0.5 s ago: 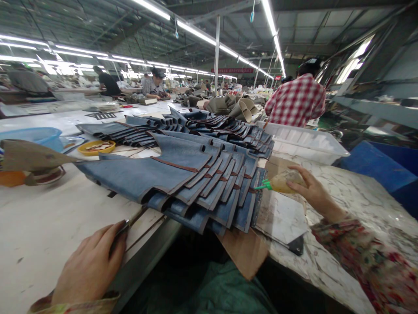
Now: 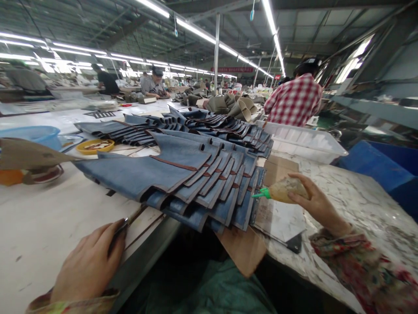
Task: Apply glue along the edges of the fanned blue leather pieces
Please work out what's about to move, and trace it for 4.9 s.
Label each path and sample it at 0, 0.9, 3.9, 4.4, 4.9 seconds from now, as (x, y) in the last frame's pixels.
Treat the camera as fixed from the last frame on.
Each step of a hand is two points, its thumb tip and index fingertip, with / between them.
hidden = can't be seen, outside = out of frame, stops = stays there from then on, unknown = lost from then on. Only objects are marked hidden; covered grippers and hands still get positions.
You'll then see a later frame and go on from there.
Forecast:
glue squeeze bottle with green nozzle: (283, 190) (282, 223) hidden (276, 155) (275, 163)
right hand: (287, 191)/(288, 178) (286, 229)/(285, 206) unknown

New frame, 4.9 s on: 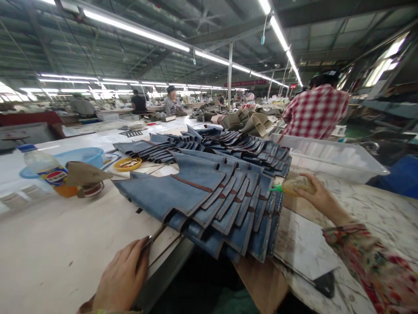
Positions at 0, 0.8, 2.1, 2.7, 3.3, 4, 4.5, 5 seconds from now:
glue squeeze bottle with green nozzle: (294, 186) (293, 199) (291, 216) (291, 205) (290, 193) (292, 182) (284, 182) (283, 189)
right hand: (295, 188)/(298, 176) (295, 199)/(295, 185) (292, 223)/(293, 203) (291, 209)/(293, 191) (288, 198)/(293, 182) (291, 185)/(297, 172) (284, 182)/(288, 171) (286, 190)/(287, 180)

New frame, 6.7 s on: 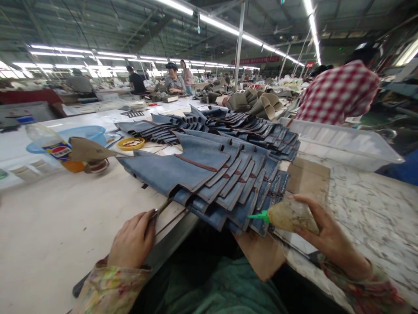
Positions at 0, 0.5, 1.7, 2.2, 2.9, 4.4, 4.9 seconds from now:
glue squeeze bottle with green nozzle: (288, 216) (289, 229) (286, 207) (286, 195) (290, 172) (284, 166) (284, 171)
right hand: (293, 224)/(294, 200) (293, 236)/(293, 210) (288, 215)/(293, 193) (286, 202)/(291, 181) (289, 174)/(295, 159) (286, 165)/(290, 154) (286, 170)/(289, 160)

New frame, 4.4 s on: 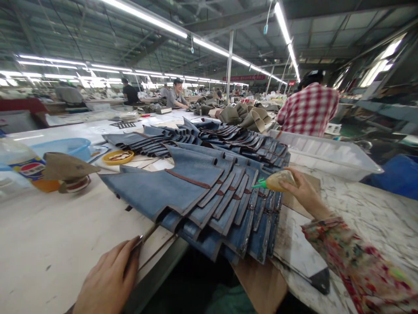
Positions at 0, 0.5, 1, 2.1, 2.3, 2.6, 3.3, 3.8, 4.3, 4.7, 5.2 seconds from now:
glue squeeze bottle with green nozzle: (278, 181) (279, 186) (276, 188) (272, 210) (274, 203) (273, 197) (273, 184) (275, 171) (272, 173) (270, 180) (268, 190)
right hand: (280, 180)/(283, 169) (281, 186)/(282, 175) (279, 190)/(281, 177) (275, 216)/(277, 195) (275, 211)/(278, 191) (273, 202)/(277, 183) (271, 188)/(276, 172) (272, 175)/(278, 160) (272, 173)/(277, 161) (271, 180)/(274, 168) (270, 188)/(271, 175)

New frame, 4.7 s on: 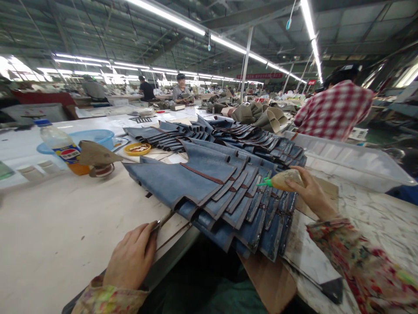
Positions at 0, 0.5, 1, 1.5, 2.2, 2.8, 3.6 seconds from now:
glue squeeze bottle with green nozzle: (285, 181) (282, 191) (282, 190) (281, 207) (277, 225) (279, 214) (279, 195)
right hand: (286, 180)/(289, 169) (285, 189)/(287, 176) (285, 192)/(286, 178) (286, 207)/(285, 190) (282, 228)/(281, 203) (281, 219)/(283, 196) (279, 199)/(283, 180)

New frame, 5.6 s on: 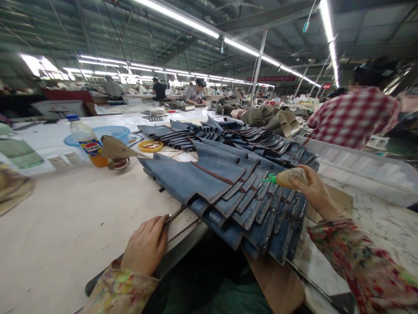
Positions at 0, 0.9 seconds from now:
glue squeeze bottle with green nozzle: (290, 179) (284, 191)
right hand: (290, 178)/(295, 168) (286, 188)/(287, 177)

